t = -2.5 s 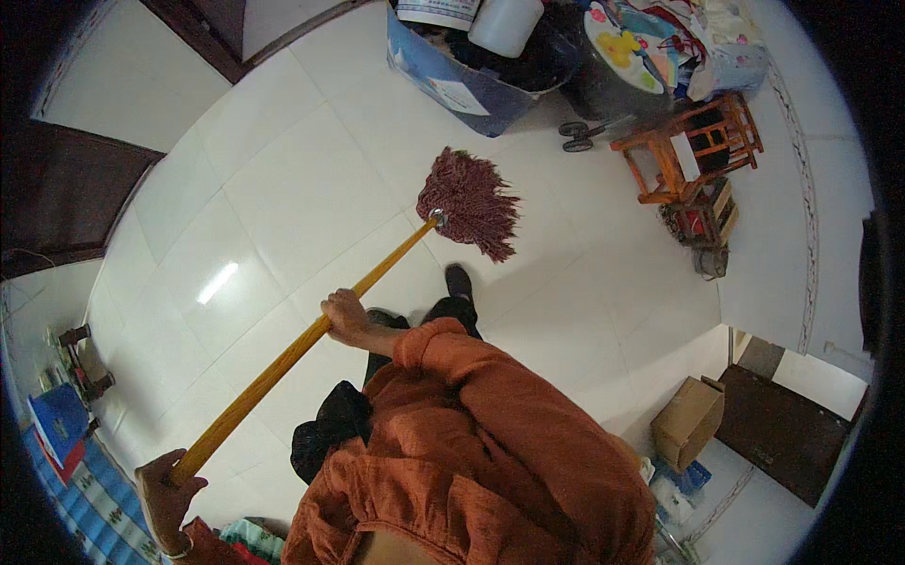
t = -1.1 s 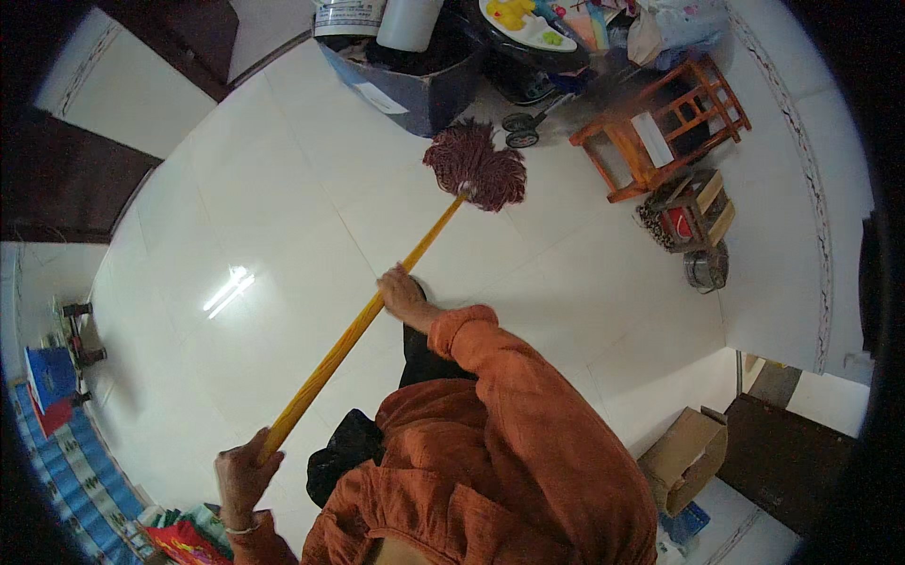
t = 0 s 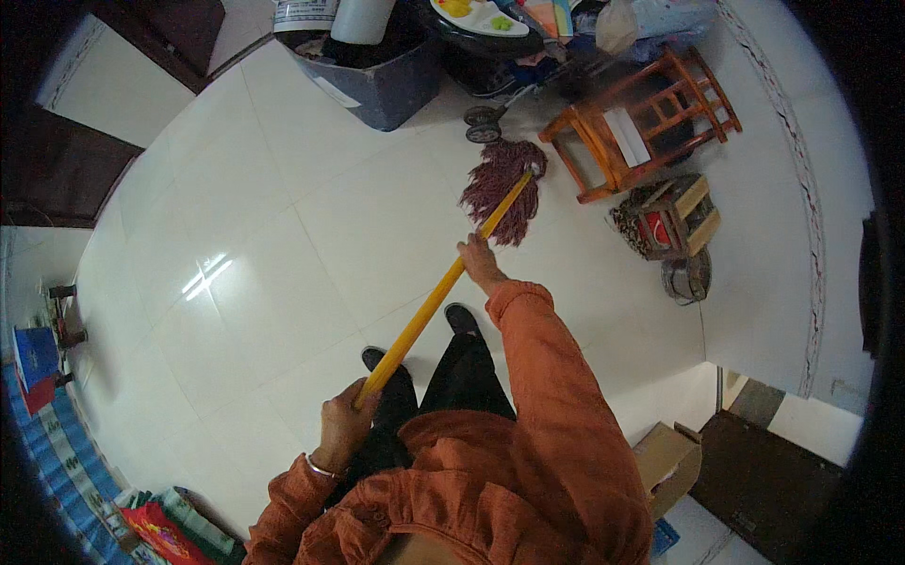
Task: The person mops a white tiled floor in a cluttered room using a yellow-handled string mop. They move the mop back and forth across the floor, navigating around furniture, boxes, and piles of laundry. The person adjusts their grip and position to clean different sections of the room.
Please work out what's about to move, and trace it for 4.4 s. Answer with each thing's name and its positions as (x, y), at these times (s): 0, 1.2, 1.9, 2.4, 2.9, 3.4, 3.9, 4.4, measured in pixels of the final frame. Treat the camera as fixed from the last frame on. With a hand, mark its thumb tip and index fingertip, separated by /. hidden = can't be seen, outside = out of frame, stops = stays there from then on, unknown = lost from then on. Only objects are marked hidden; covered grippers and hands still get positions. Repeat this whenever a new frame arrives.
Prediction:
yellow-handled string mop: (447, 282) (376, 324) (419, 373) (396, 399) (254, 418) (184, 412) (180, 458) (162, 423)
left hand: (377, 393)/(370, 381) (374, 518)/(347, 503) (317, 501)/(306, 498) (250, 450)/(275, 457) (138, 499)/(161, 510) (158, 560)/(176, 563) outside outside/(160, 563)
right hand: (470, 256)/(466, 250) (372, 302)/(369, 299) (443, 343)/(440, 335) (453, 359)/(456, 354) (311, 360)/(309, 351) (221, 385)/(219, 383) (225, 447)/(222, 451) (211, 395)/(209, 396)

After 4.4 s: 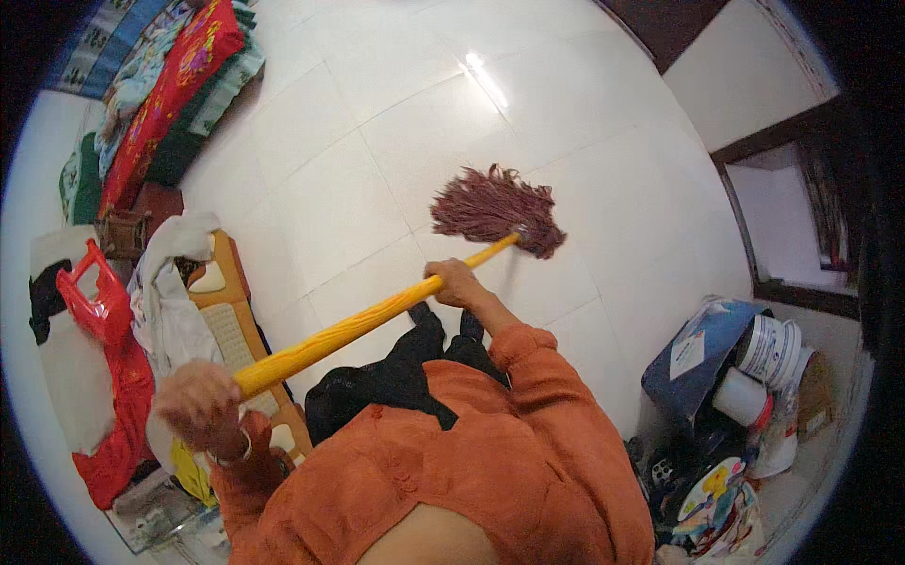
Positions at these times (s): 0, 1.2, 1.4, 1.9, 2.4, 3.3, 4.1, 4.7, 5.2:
yellow-handled string mop: (416, 294) (404, 164) (369, 123) (302, 168) (288, 368) (290, 326) (246, 225) (242, 348) (315, 480)
left hand: (154, 413)/(199, 422) (243, 81)/(233, 119) (193, 95)/(193, 129) (155, 271)/(176, 291) (210, 560)/outside (206, 474)/(229, 484) (167, 300)/(179, 315) (213, 465)/(232, 463) (274, 546)/(297, 553)
right hand: (433, 285)/(430, 279) (454, 188)/(459, 192) (418, 148)/(421, 152) (345, 184)/(342, 178) (327, 368)/(320, 364) (346, 298)/(338, 298) (303, 198)/(298, 196) (285, 327)/(277, 325) (365, 459)/(361, 463)

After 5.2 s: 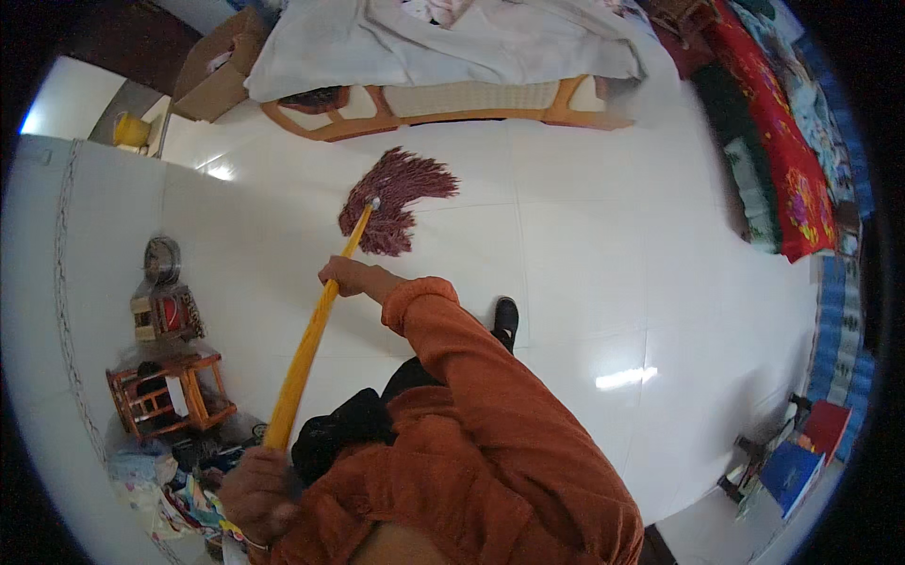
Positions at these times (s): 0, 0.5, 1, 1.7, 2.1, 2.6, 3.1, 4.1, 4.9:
yellow-handled string mop: (325, 304) (364, 279) (506, 247) (417, 210) (283, 245) (222, 279) (283, 263) (559, 207) (546, 202)
left hand: (300, 505)/(288, 499) (282, 503)/(291, 487) (339, 399)/(348, 412) (255, 284)/(266, 313) (170, 366)/(183, 385) (160, 396)/(169, 397) (155, 383)/(161, 379) outside outside
right hand: (333, 289)/(329, 284) (367, 275)/(364, 267) (491, 251)/(498, 241) (452, 209)/(454, 205) (323, 242)/(322, 233) (258, 277)/(253, 273) (315, 261)/(317, 254) (507, 214)/(515, 205) (509, 217)/(517, 216)

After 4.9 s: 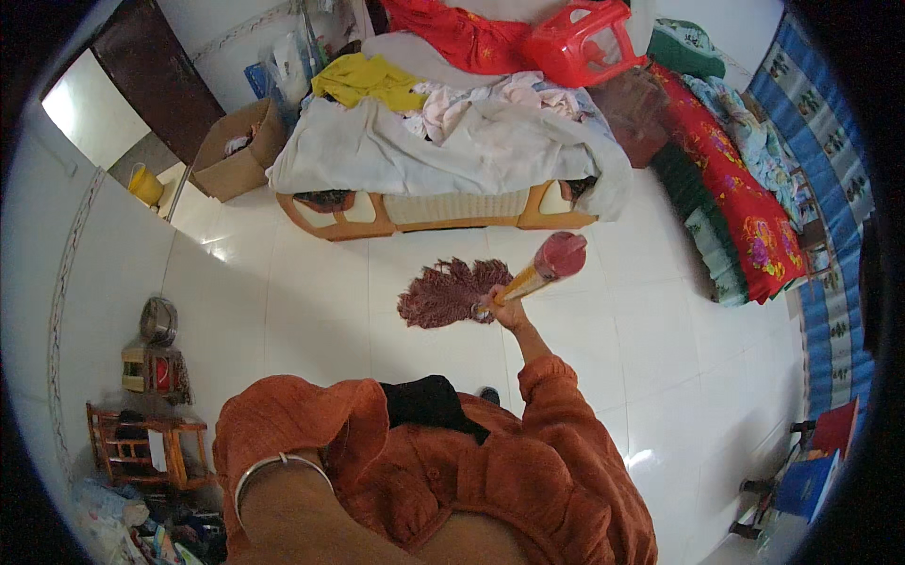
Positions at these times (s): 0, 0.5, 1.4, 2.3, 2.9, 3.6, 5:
yellow-handled string mop: (519, 287) (461, 314) (527, 373) (455, 336) (453, 281) (562, 263) (472, 435)
left hand: (543, 403)/(595, 374) (358, 300)/(352, 266) (465, 254)/(476, 250) (315, 229)/(294, 256) (310, 153)/(301, 127) (529, 243)/(514, 255) (543, 327)/(569, 327)
right hand: (489, 300)/(496, 300) (450, 321)/(453, 311) (510, 377)/(515, 383) (457, 340)/(460, 348) (427, 298)/(431, 296) (532, 269)/(536, 265) (463, 429)/(466, 435)

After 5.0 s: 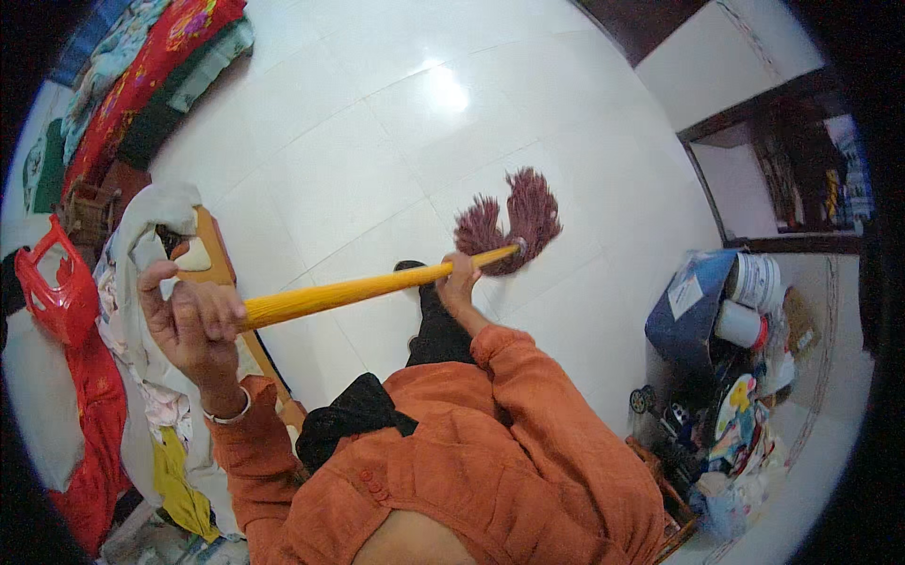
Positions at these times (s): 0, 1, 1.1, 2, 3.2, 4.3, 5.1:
yellow-handled string mop: (424, 275) (549, 310) (570, 316) (606, 444) (596, 490) (565, 544) outside
left hand: (179, 301)/(167, 265) (527, 520)/(521, 509) (555, 520)/(550, 508) (580, 557)/(580, 553) outside outside outside
right hand: (441, 269)/(446, 264) (499, 272)/(502, 269) (518, 277)/(521, 275) (573, 393)/(575, 394) (561, 423)/(563, 420) (544, 492)/(545, 488) (477, 502)/(476, 502)

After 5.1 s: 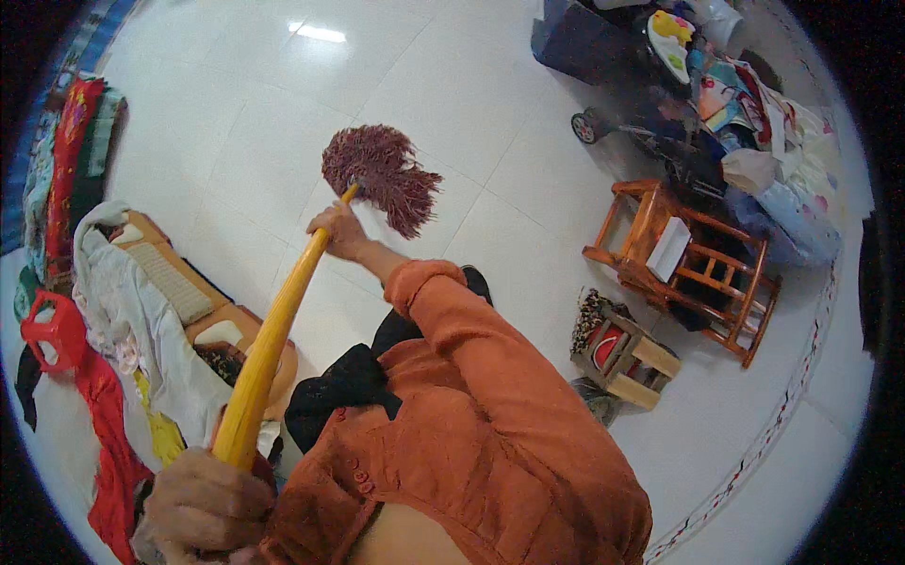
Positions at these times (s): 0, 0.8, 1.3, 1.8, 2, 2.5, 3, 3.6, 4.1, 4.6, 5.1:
yellow-handled string mop: (312, 254) (467, 316) (364, 328) (286, 219) (291, 149) (229, 153) (188, 294) (221, 293) (233, 176) (209, 205) (229, 381)
left hand: (243, 551)/(224, 548) outside (120, 511)/(163, 504) (145, 423)/(145, 403) (157, 285)/(158, 291) (103, 270)/(121, 289) (87, 466)/(115, 477) (124, 461)/(148, 469) (146, 304)/(157, 314) (160, 313)/(166, 326) (241, 522)/(262, 518)
right hand: (323, 233)/(318, 230) (461, 279)/(457, 272) (400, 290)/(394, 281) (347, 175)/(348, 174) (348, 123)/(354, 120) (290, 135)/(287, 132) (260, 268)/(252, 264) (293, 255)/(290, 248) (293, 141)/(290, 142) (250, 176)/(247, 170) (261, 342)/(248, 337)

